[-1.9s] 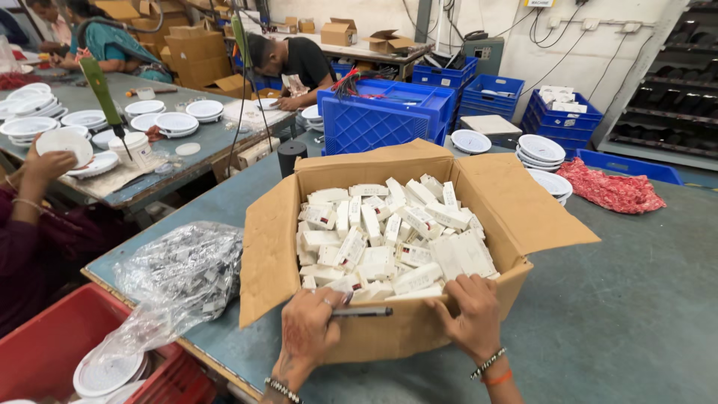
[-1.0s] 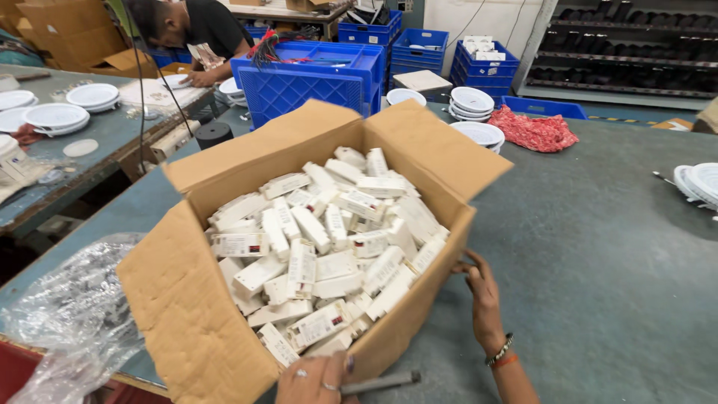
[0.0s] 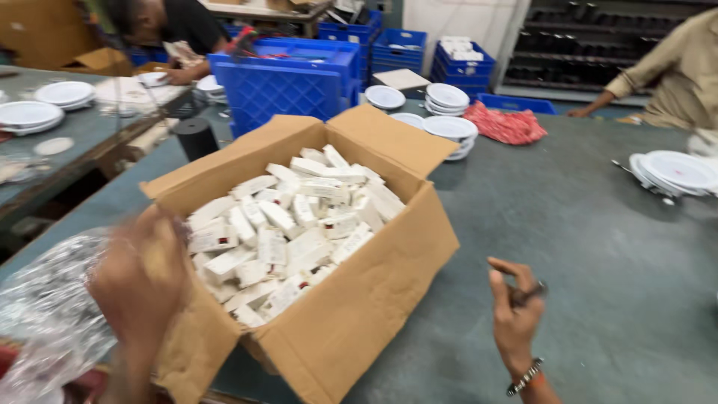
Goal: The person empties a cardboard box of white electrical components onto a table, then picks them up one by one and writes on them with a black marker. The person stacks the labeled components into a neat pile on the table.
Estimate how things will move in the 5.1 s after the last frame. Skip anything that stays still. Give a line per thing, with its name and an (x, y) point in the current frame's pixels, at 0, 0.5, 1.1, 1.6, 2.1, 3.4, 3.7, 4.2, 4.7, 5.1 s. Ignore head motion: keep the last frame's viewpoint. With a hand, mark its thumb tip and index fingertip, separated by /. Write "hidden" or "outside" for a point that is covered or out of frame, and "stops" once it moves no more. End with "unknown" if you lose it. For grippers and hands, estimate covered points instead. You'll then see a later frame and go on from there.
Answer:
cardboard box: (303, 252) (284, 246) (285, 239) (294, 231) (329, 246) (364, 227) (371, 233) (348, 197) (318, 172) (332, 172)
black marker: (530, 293) (532, 297) (388, 290) (368, 295) hidden (460, 346) (474, 347) hidden hidden hidden
heap of white components: (292, 230) (292, 230) (292, 230) (292, 230) (292, 230) (292, 230) (292, 230) (292, 230) (292, 230) (383, 201)
left hand: (170, 238)/(161, 219) (170, 153)/(170, 193) (156, 109)/(156, 144) (170, 117)/(160, 133) (218, 160)/(203, 156) (289, 255)/(297, 211) (320, 255)/(330, 208) (304, 151)/(300, 133) (290, 122)/(288, 106) (345, 169)/(349, 139)
right hand: (496, 278)/(493, 272) (499, 275)/(485, 257) (404, 289)/(390, 278) (360, 279)/(372, 280) (459, 315)/(447, 305) (435, 355)/(426, 350) (442, 342)/(431, 337) (394, 270)/(389, 271) (339, 270)/(351, 241) (338, 200)/(356, 175)

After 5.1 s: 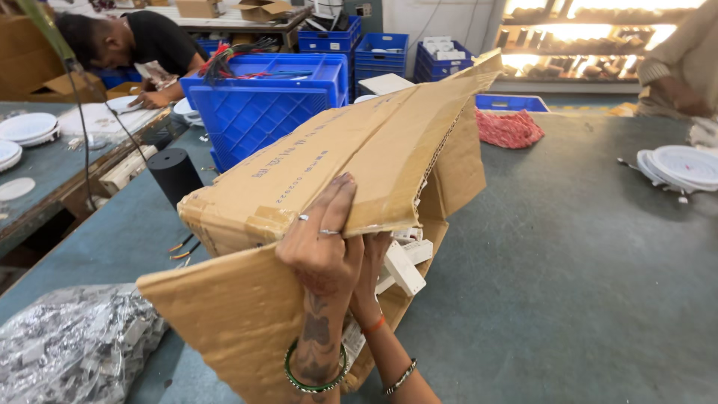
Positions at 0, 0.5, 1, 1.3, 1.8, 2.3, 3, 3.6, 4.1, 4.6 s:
cardboard box: (331, 219) (373, 192) (372, 187) (381, 190) (347, 166) (321, 196) (328, 229) stops
black marker: hidden hidden hidden hidden hidden hidden hidden (383, 369) (494, 374) (565, 403)
white rectangular component: hidden hidden hidden hidden hidden hidden hidden hidden (342, 368) (364, 374)
white rectangular component: hidden hidden hidden hidden hidden hidden hidden (401, 317) (442, 378) outside
heap of white components: (398, 258) hidden hidden hidden (434, 257) (405, 264) (380, 279) stops
left hand: (346, 214)/(349, 180) (408, 214)/(412, 202) (401, 224)/(407, 216) (413, 232)/(417, 227) (333, 220)/(336, 207) (328, 287)/(275, 262) (380, 333)/(386, 312) (306, 368)/(266, 342) outside/(335, 376) (358, 399)/(340, 368)
right hand: (337, 235)/(355, 205) (349, 261)/(354, 231) (348, 273)/(354, 246) (344, 280)/(348, 255) (312, 273)/(316, 247) (323, 228)/(336, 205) (456, 305)/(458, 274) (395, 357)/(372, 333) (471, 387)/(484, 363) outside/(540, 381)

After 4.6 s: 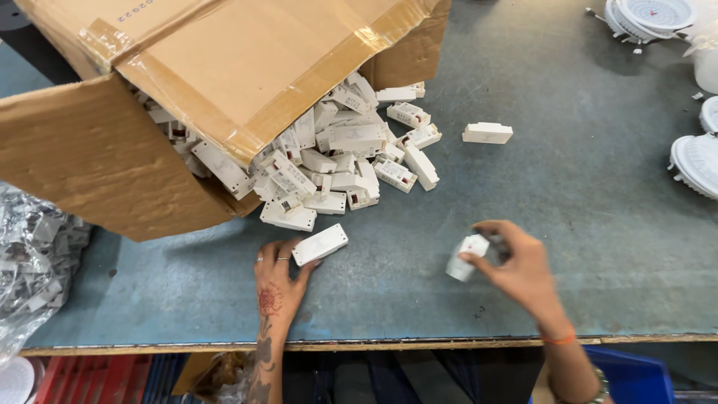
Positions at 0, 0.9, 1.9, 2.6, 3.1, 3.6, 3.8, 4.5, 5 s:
black marker: (495, 242) (468, 265) (396, 186) (425, 231) (439, 208) (487, 218) (469, 235) (500, 158) (501, 203)
white rectangular component: (320, 244) (384, 268) (423, 298) (423, 300) (416, 294) (419, 295) (423, 306) stops
white rectangular component: (467, 257) (457, 264) (433, 277) (430, 280) (425, 273) (427, 274) (434, 280) stops
white rectangular component: (394, 174) (394, 174) (392, 173) (429, 255) (435, 251) (436, 252) (439, 261) stops
white rectangular component: (420, 166) (420, 166) (420, 166) (420, 166) (427, 187) (451, 218) (439, 241) stops
white rectangular component: (487, 134) (487, 134) (487, 134) (487, 134) (487, 134) (487, 134) (487, 134) (481, 161) (474, 206)
left hand: (316, 264)/(296, 241) (396, 291)/(369, 278) (440, 291)/(427, 252) (440, 295)/(414, 230) (419, 265)/(403, 229) (432, 279)/(420, 233) (449, 289)/(442, 234) (448, 289)/(442, 241) (448, 290)/(443, 242)
right hand: (463, 255)/(476, 229) (450, 280)/(467, 249) (395, 196)/(405, 169) (411, 242)/(416, 219) (448, 202)/(443, 186) (465, 230)/(467, 226) (452, 239)/(459, 234) (497, 154)/(480, 138) (478, 209)/(479, 204)

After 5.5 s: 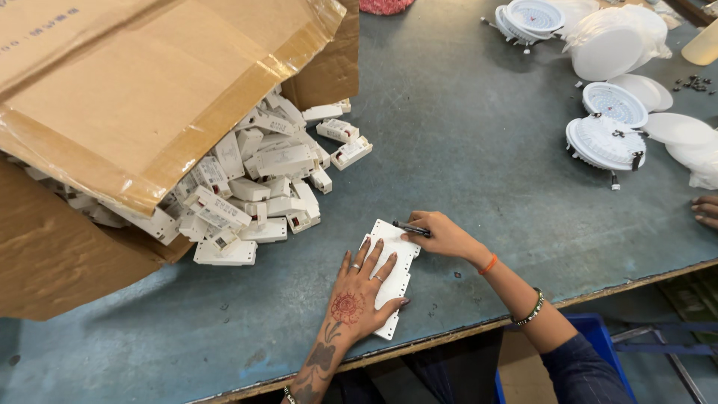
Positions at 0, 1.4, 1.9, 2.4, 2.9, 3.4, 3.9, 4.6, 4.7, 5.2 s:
black marker: (413, 229) (426, 237) (419, 249) (454, 246) (477, 295) (425, 324) (435, 331) stops
black marker cap: hidden (311, 305) (351, 282) (388, 222) (319, 294) (354, 299) (360, 303) stops
left hand: (406, 302)/(394, 254) (347, 336)/(323, 292) (390, 339)/(362, 276) (379, 214)/(390, 197) (347, 299)/(337, 285) (385, 343)/(369, 299) stops
right hand: (402, 238)/(403, 233) (413, 228)/(410, 211) (409, 232)/(401, 217) (448, 227)/(438, 214) (451, 288)/(437, 288) (392, 333)/(390, 329) (395, 334)/(397, 329) stops

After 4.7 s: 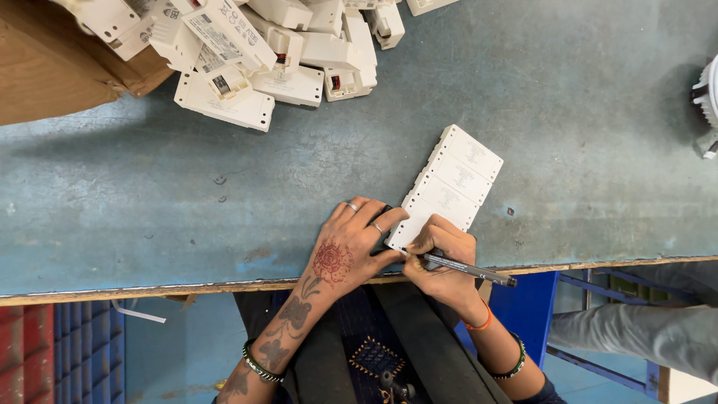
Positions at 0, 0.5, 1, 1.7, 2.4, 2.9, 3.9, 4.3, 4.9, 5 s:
black marker: (462, 267) (465, 266) (465, 266) (470, 257) (466, 258) (466, 259) (476, 234) (470, 235) stops
white rectangular component: (404, 240) (404, 240) (404, 240) (405, 241) (403, 241) (404, 242) (416, 251) stops
right hand: (412, 255)/(422, 252) (413, 253)/(423, 251) (414, 254)/(422, 251) (419, 246)/(429, 247) (415, 243)/(427, 246) (415, 244)/(427, 246) (426, 223)/(435, 222) (420, 224)/(428, 224) stops

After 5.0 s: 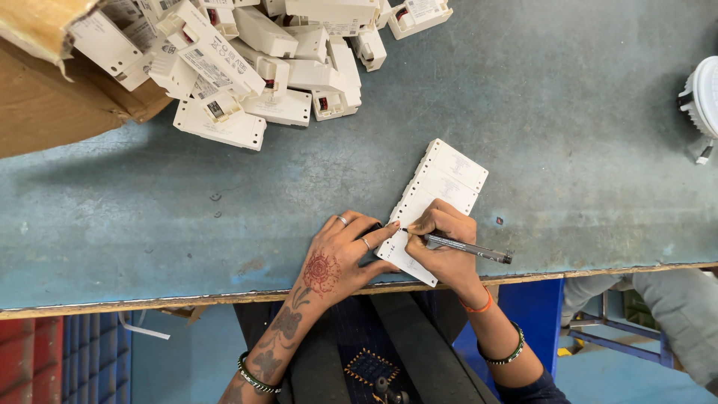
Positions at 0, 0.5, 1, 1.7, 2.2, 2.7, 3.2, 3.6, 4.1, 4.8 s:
black marker: (459, 246) (464, 236) (462, 236) (461, 235) (462, 234) (483, 207) (469, 212) stops
black marker cap: (376, 227) (373, 228) (373, 227) (372, 227) (373, 226) (363, 202) (381, 198) stops
left hand: (393, 271)/(398, 225) (393, 269)/(396, 224) (394, 270)/(397, 225) (394, 269)/(397, 226) (394, 269)/(396, 224) (396, 198)/(390, 181) (409, 195)/(402, 191) stops
right hand: (411, 233)/(421, 234) (414, 229)/(423, 228) (414, 228)/(422, 228) (415, 226)/(422, 227) (414, 224)/(423, 225) (432, 204)/(444, 205) (423, 209)/(430, 207) (423, 210)/(431, 210) (425, 208)/(428, 207) (424, 203)/(431, 203)

